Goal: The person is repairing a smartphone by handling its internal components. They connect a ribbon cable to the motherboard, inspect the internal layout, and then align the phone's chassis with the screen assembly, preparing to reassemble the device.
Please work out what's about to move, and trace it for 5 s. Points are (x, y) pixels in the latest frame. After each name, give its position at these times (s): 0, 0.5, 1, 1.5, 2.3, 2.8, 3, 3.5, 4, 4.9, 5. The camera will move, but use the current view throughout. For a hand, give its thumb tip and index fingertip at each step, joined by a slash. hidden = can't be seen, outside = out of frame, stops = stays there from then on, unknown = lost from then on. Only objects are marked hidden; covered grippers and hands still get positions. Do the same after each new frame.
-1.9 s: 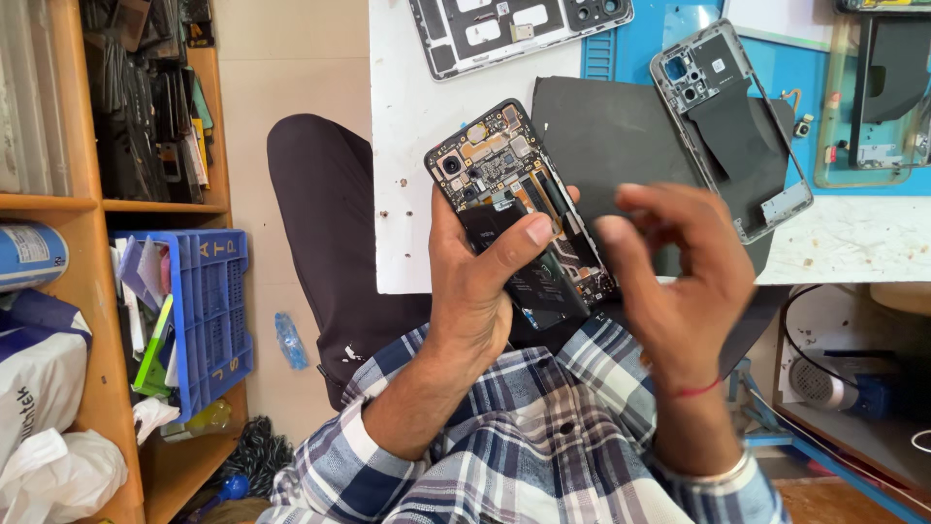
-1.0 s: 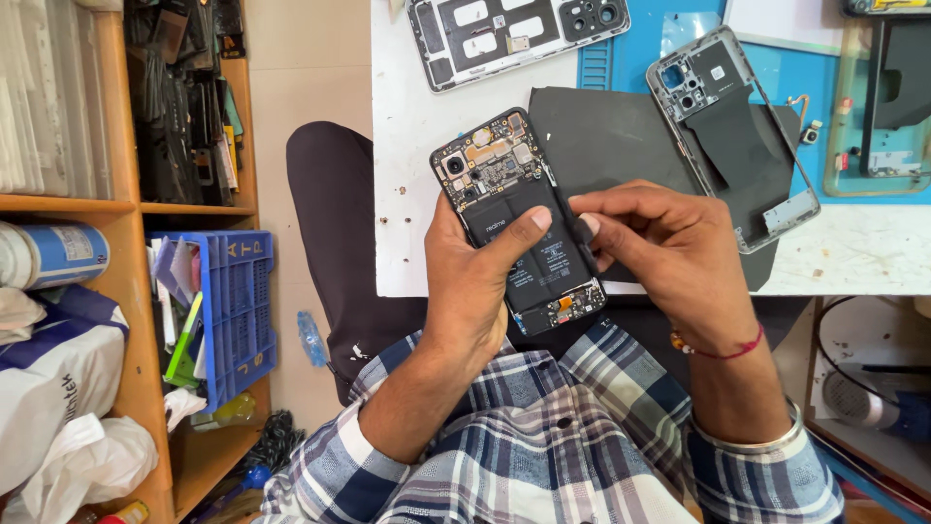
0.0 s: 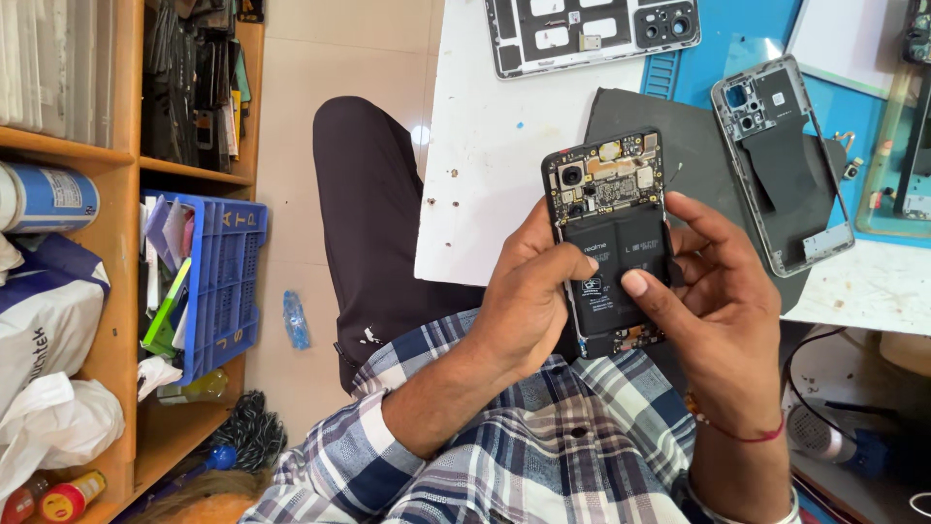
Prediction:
opened smartphone with exposed motherboard and battery: (614, 240) (614, 240) (625, 243) (645, 257) (667, 265) (641, 264) (637, 264) (640, 271) stops
left hand: (587, 261)/(607, 196) (583, 218)/(606, 180) (612, 229)/(629, 197) (630, 255)/(647, 213) (632, 271)/(665, 234) (662, 275)/(654, 232) (668, 265)/(659, 243) (671, 277)/(655, 252) (669, 283)/(657, 241) (670, 289)/(646, 251) (670, 289)/(646, 253)
right hand: (630, 281)/(668, 198) (640, 285)/(677, 198) (704, 241)/(702, 212) (688, 256)/(693, 221) (710, 266)/(714, 240) (688, 265)/(689, 238) (686, 276)/(688, 245) (696, 293)/(694, 255) (709, 300)/(686, 254) (711, 310)/(687, 251) (710, 310)/(685, 253)

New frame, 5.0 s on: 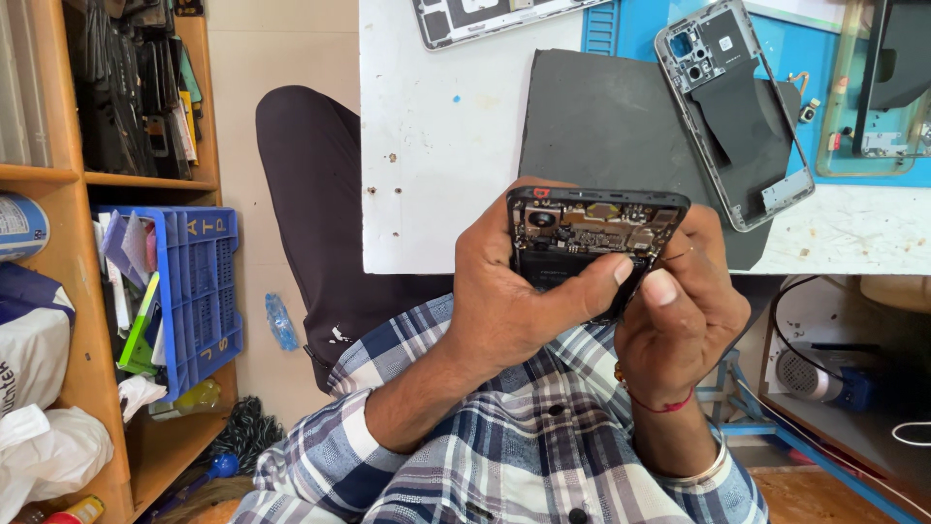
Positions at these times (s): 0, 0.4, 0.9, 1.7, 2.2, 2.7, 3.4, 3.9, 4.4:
opened smartphone with exposed motherboard and battery: (589, 253) (590, 257) (610, 267) (636, 300) (651, 319) (636, 309) (603, 247) (624, 235) (622, 237)
left hand: (617, 268)/(591, 231) (617, 268)/(588, 227) (621, 286)/(606, 237) (635, 311)/(634, 276) (649, 331)/(647, 288) (628, 316)/(624, 278) (600, 254)/(591, 208) (529, 229)/(571, 191) (546, 228)/(575, 209)
right hand: (661, 285)/(636, 226) (657, 289)/(627, 227) (651, 274)/(655, 212) (659, 291)/(686, 219) (674, 303)/(681, 241) (655, 295)/(658, 246) (638, 247)/(635, 200) (641, 269)/(673, 210) (639, 271)/(683, 204)

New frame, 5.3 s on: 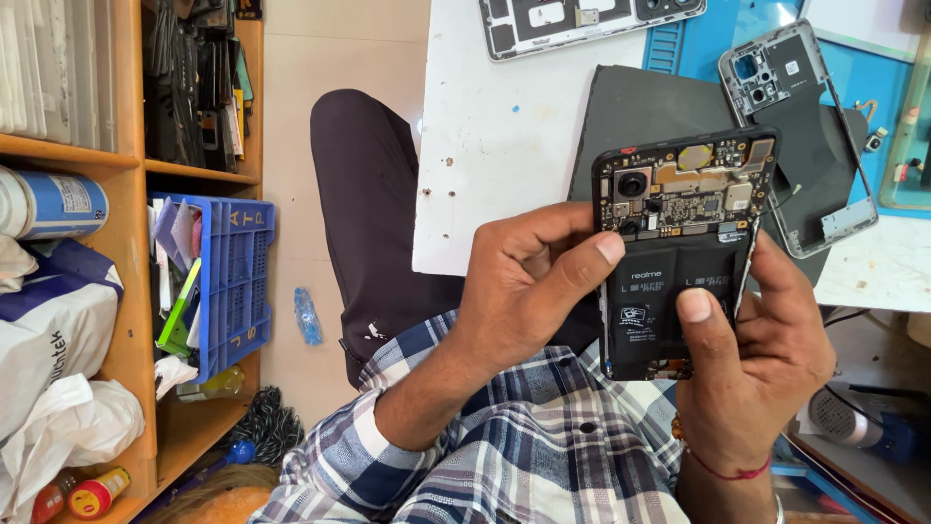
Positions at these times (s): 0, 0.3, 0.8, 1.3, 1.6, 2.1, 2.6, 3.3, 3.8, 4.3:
opened smartphone with exposed motherboard and battery: (678, 253) (676, 253) (670, 257) (655, 265) (659, 251) (666, 258) (669, 246) (680, 265) (685, 265) (674, 253)
left hand: (608, 245)/(628, 231) (605, 244)/(626, 224) (589, 239)/(612, 253) (575, 239)/(575, 274) (590, 232)/(600, 255) (596, 238)/(615, 233) (630, 231)/(653, 225) (699, 264)/(699, 234) (698, 264)/(699, 230) (694, 250)/(692, 219)
right hand: (692, 287)/(738, 229) (691, 287)/(736, 231) (684, 294)/(745, 235) (671, 303)/(728, 242) (671, 293)/(722, 242) (688, 301)/(732, 250) (701, 293)/(722, 227) (783, 243)/(801, 217) (785, 252)/(822, 211) (738, 257)/(781, 257)

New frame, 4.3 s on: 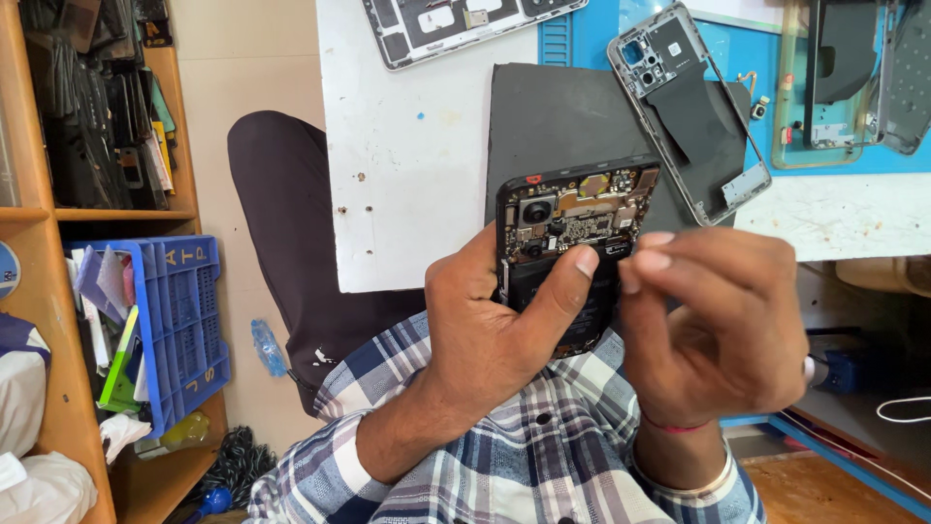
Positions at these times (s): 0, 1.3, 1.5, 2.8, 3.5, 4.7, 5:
opened smartphone with exposed motherboard and battery: (570, 258) (576, 267) (578, 267) (557, 261) (554, 265) (567, 296) (576, 301)
left hand: (585, 254)/(584, 223) (597, 261)/(595, 237) (596, 261)/(591, 237) (576, 250)/(576, 225) (582, 257)/(579, 238) (602, 314)/(598, 287) (609, 326)/(587, 285)
right hand: (630, 253)/(662, 252) (649, 238)/(679, 189) (669, 247)/(692, 179) (618, 240)/(627, 224) (620, 250)/(625, 239) (620, 298)/(647, 303) (651, 317)/(708, 310)

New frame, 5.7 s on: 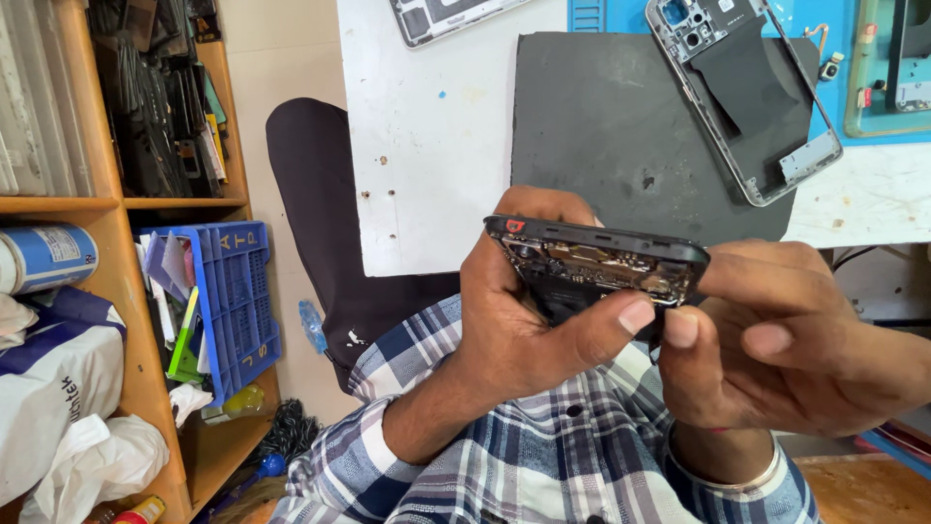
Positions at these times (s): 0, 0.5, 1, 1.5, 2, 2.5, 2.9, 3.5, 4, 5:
opened smartphone with exposed motherboard and battery: (594, 282) (596, 284) (597, 285) (593, 285) (563, 268) (586, 240) (594, 237) (599, 244) stops
left hand: (633, 311)/(583, 244) (632, 300)/(586, 250) (635, 306)/(589, 255) (634, 303)/(586, 250) (606, 277)/(565, 232) (618, 238)/(591, 196) (618, 231)/(598, 191) (601, 252)/(604, 187) (609, 247)/(606, 202) (608, 238)/(605, 188)
right hand: (682, 298)/(770, 306) (661, 287)/(679, 294) (649, 309)/(682, 303) (668, 308)/(711, 306) (641, 314)/(722, 300) (654, 234)/(768, 190) (649, 216)/(766, 168) (655, 239)/(745, 174) (664, 225)/(752, 167) (672, 220)/(771, 166)

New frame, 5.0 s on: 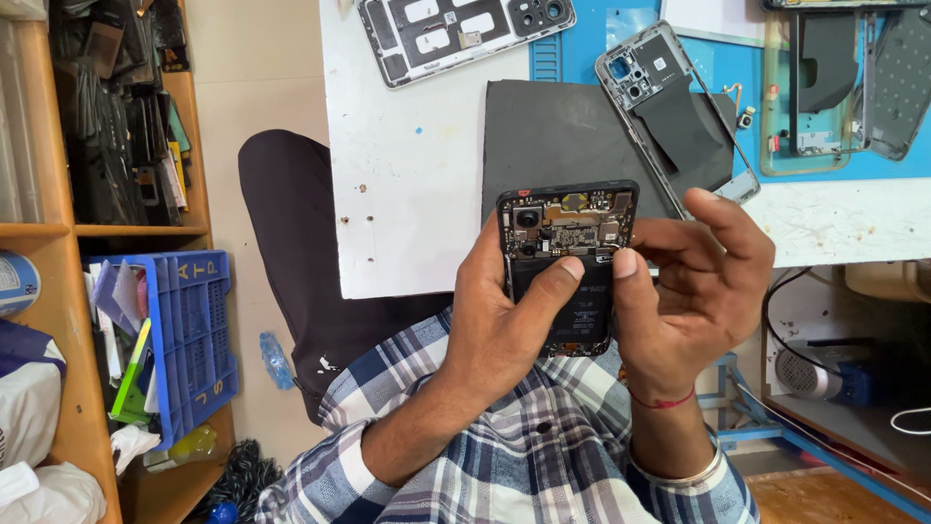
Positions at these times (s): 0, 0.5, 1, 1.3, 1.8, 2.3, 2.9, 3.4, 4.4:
opened smartphone with exposed motherboard and battery: (566, 268) (565, 266) (565, 267) (565, 264) (561, 261) (561, 265) (561, 265) (562, 264) (549, 257)
left hand: (573, 264)/(569, 220) (572, 258)/(568, 219) (572, 256)/(570, 218) (575, 255)/(570, 216) (572, 255)/(559, 208) (570, 259)/(557, 209) (570, 260)/(558, 213) (573, 259)/(560, 213) (564, 255)/(549, 223)
right hand: (626, 249)/(702, 205) (635, 254)/(720, 207) (622, 251)/(715, 197) (623, 244)/(716, 187) (632, 242)/(738, 173) (633, 248)/(748, 160) (635, 246)/(752, 156) (635, 244)/(750, 154) (606, 233)/(689, 165)

